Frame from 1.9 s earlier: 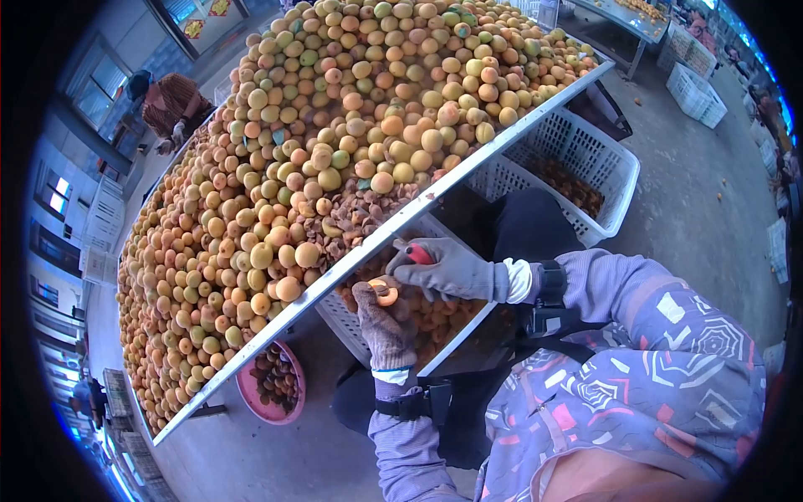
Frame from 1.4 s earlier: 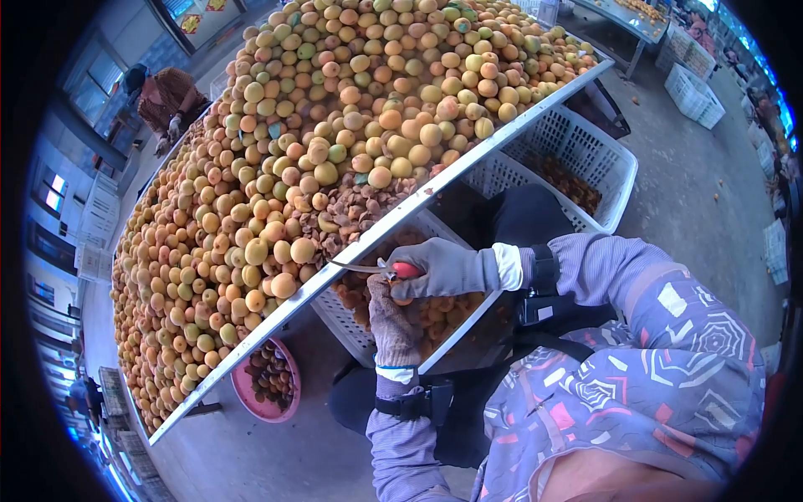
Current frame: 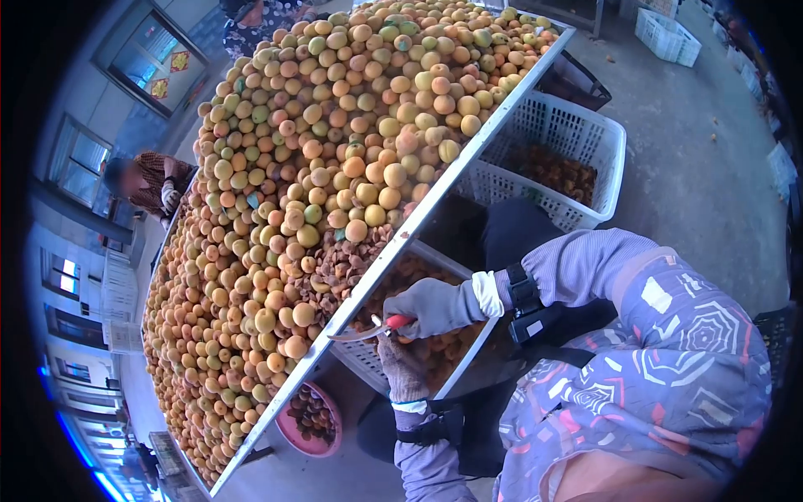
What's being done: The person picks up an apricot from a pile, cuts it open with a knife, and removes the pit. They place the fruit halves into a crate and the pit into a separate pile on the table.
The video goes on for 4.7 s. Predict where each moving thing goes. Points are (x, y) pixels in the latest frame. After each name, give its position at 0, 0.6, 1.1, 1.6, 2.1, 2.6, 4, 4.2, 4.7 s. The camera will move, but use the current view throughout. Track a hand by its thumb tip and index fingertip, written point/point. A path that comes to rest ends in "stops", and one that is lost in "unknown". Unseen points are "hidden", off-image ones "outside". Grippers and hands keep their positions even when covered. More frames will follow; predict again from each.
red-handled knife: (386, 325) (370, 218) (373, 190) (378, 158) (382, 189) (374, 232) (417, 327) (416, 329) (415, 340)
orange apricot: (296, 346) (296, 346) (296, 346) (296, 346) (296, 346) (296, 348) (394, 335) stops
left hand: (415, 330)/(395, 320) (398, 317)/(410, 307) (393, 322)/(399, 312) (422, 325)/(416, 322) (324, 326)/(300, 321) (308, 342)/(284, 339) (391, 348)/(376, 318) stops
right hand: (396, 335)/(391, 323) (361, 238)/(364, 246) (361, 208)/(358, 218) (370, 171)/(366, 183) (372, 202)/(369, 224) (366, 248)/(367, 264) (419, 341)/(434, 350) (418, 344)/(439, 350) (411, 354)/(434, 363)

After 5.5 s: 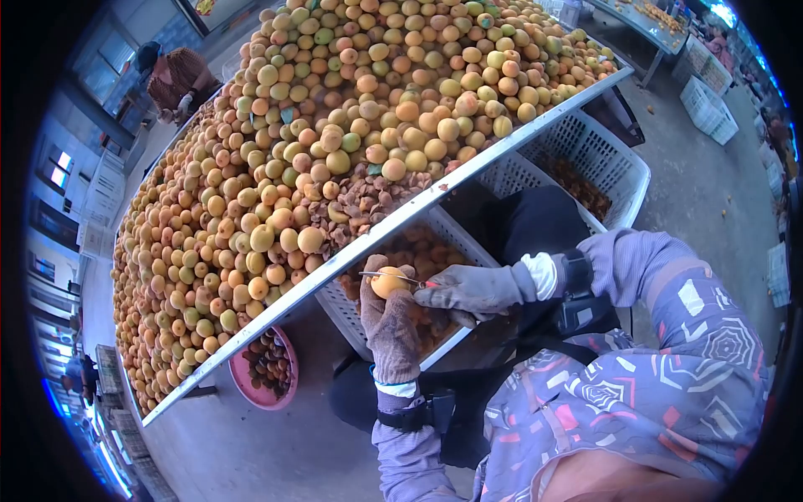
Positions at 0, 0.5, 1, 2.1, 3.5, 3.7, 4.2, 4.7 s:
red-handled knife: (424, 284) (420, 286) (416, 287) (413, 294) (439, 239) (422, 254) (405, 258) (421, 241)
orange apricot: (389, 282) (382, 280) (382, 278) (387, 280) (417, 284) (420, 289) (401, 292) (383, 296)
left hand: (402, 290)/(383, 262) (394, 283)/(374, 262) (386, 279)/(377, 261) (386, 279)/(391, 269) (427, 289)/(410, 271) (436, 291)/(413, 272) (409, 285)/(405, 282) (350, 295)/(383, 273)
right hand: (418, 304)/(441, 319) (414, 305)/(430, 324) (417, 311)/(418, 319) (412, 313)/(409, 320) (434, 252)/(433, 270) (423, 280)/(410, 273) (392, 269)/(399, 277) (417, 257)/(405, 263)

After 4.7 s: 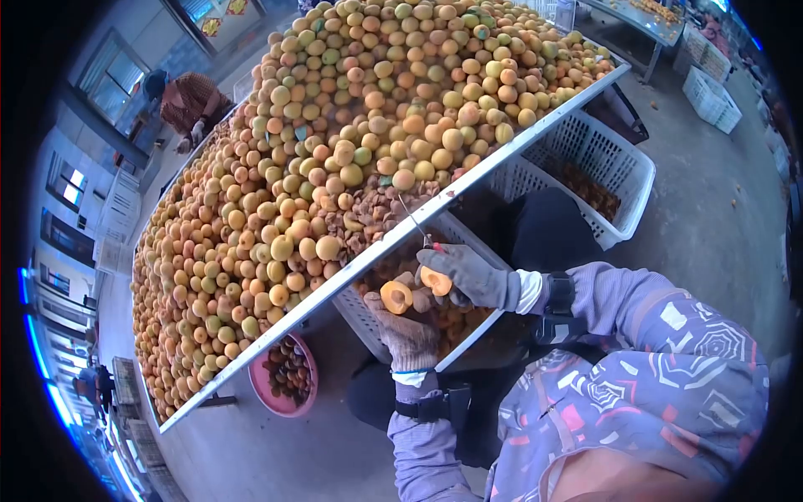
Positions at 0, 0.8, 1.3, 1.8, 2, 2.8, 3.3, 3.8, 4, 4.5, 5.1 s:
red-handled knife: (429, 243) (420, 234) (423, 208) (415, 239) (426, 206) (427, 206) (440, 171) (480, 145) (486, 137) (481, 146) (478, 150)
orange apricot: (397, 296) (388, 300) (421, 298) (419, 291) (418, 288) (423, 294) (394, 282) (352, 205) (350, 201) (352, 188) (398, 223)
brown apricot pit: (398, 297) (389, 300) (423, 299) (422, 297) (422, 297) (422, 294) hidden hidden hidden hidden hidden
left hand: (366, 296)/(396, 275) (369, 296)/(386, 281) (391, 293)/(423, 279) (399, 292)/(421, 281) (395, 290)/(418, 282) (399, 290)/(424, 296) (399, 273)/(404, 270) (339, 186)/(355, 195) (337, 178)/(352, 190) (349, 165)/(354, 177) (410, 218)/(403, 215)
right hand: (426, 257)/(416, 264) (417, 249)/(419, 248) (408, 254)/(389, 222) (387, 257)/(389, 267) (403, 246)/(395, 213) (410, 209)/(409, 233) (415, 181)/(400, 191) (461, 146)/(458, 167) (469, 135)/(464, 156) (465, 147)/(462, 169) (463, 156)/(463, 178)

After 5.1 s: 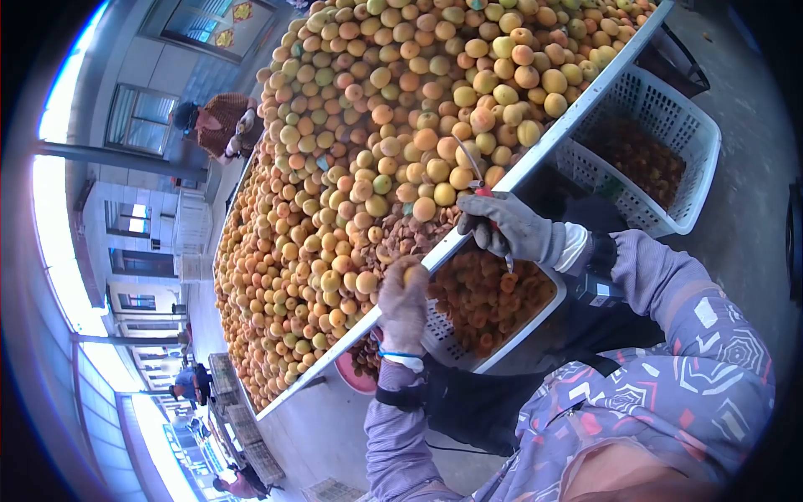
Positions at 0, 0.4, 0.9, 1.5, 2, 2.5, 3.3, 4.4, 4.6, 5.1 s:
red-handled knife: (482, 190) (470, 208) (451, 253) (447, 303) (451, 312) (458, 315) (453, 316) (453, 321) (457, 325) (461, 323)
yellow apricot: (331, 281) (331, 281) (327, 280) (404, 307) (433, 301) (439, 302) (431, 302) (440, 302) (449, 304) (457, 299)
left hand: (421, 270)/(418, 261) (349, 293)/(337, 288) (336, 283)/(317, 278) (400, 324)/(389, 288) (430, 312)/(420, 284) (432, 315)/(428, 286) (433, 313)/(419, 288) (429, 312)/(436, 288) (438, 312)/(451, 296) (441, 307)/(460, 290)
right hand: (465, 201)/(467, 228) (457, 224)/(463, 246) (448, 270)/(450, 265) (442, 317)/(455, 336) (458, 337)/(460, 345) (453, 331)/(456, 337) (450, 337)/(457, 341) (445, 334)/(459, 345) (454, 337)/(457, 344) (455, 329)/(470, 349)

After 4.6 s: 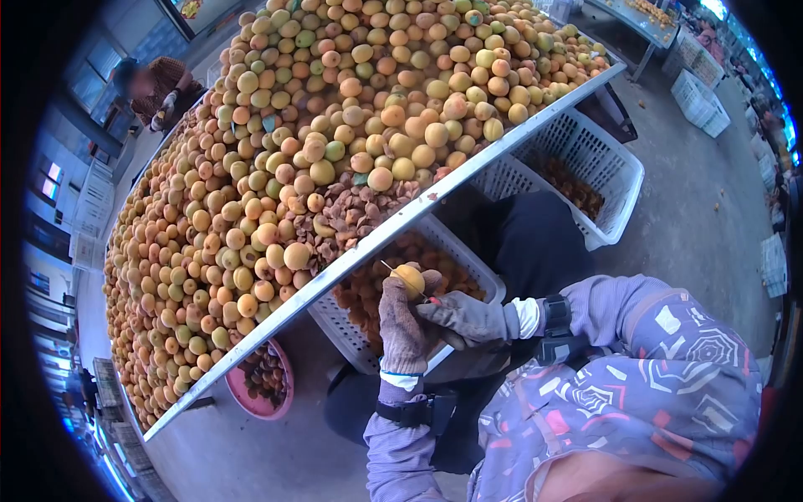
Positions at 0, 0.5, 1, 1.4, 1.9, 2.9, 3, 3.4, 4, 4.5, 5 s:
red-handled knife: (427, 297) (431, 295) (432, 283) (426, 291) (428, 301) (426, 296) (428, 306) (442, 256) (410, 248) (398, 255) (381, 262)
yellow apricot: (406, 281) (413, 278) (407, 274) (402, 278) (408, 284) (405, 283) (408, 290) (399, 284) (413, 287) (390, 288) hidden
left hand: (402, 282)/(413, 268) (403, 279)/(418, 266) (408, 275)/(410, 261) (391, 281)/(407, 265) (394, 282)/(414, 271) (398, 278)/(410, 273) (400, 281)/(413, 278) (410, 284)/(393, 268) (431, 291)/(396, 264) (413, 289)/(373, 272) (390, 291)/(384, 276)
right hand: (429, 308)/(421, 325) (427, 300)/(437, 331) (432, 300)/(443, 314) (423, 303)/(428, 324) (426, 308)/(434, 332) (435, 327)/(421, 323) (428, 326)/(405, 318) (446, 262)/(440, 292) (420, 292)/(405, 261) (385, 273)/(380, 269) (372, 270)/(376, 268)

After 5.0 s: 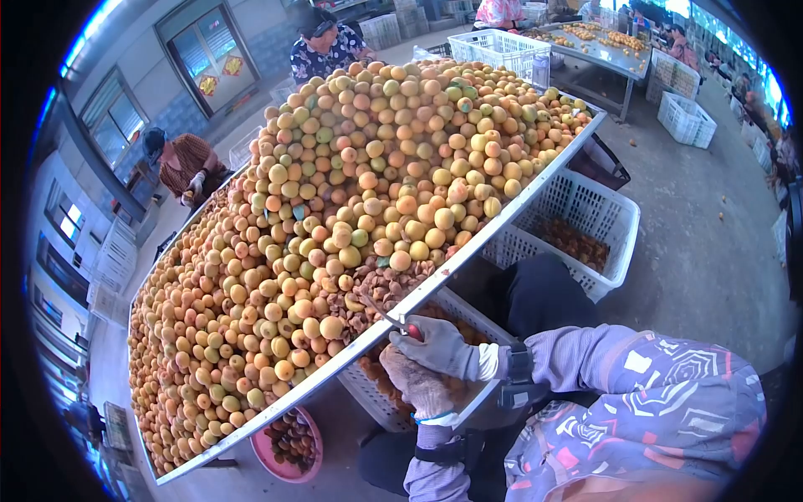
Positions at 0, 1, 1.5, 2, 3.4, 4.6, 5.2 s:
red-handled knife: (405, 328) (406, 316) (447, 321) (452, 338) (470, 340) (470, 342) (466, 347)
yellow apricot: hidden hidden (410, 339) (415, 340) (432, 339) (442, 339) (444, 340)
left hand: (414, 348)/(408, 338) (418, 345)/(411, 335) (399, 345)/(413, 327) (393, 348)/(411, 330) (437, 344)/(432, 323) (452, 343)/(442, 324) (445, 343)/(445, 328)
right hand: (398, 334)/(401, 333) (398, 329)/(409, 331) (440, 333)/(438, 342) (445, 354)/(462, 368) (467, 358)/(472, 352) (466, 350)/(473, 363) (459, 353)/(462, 366)

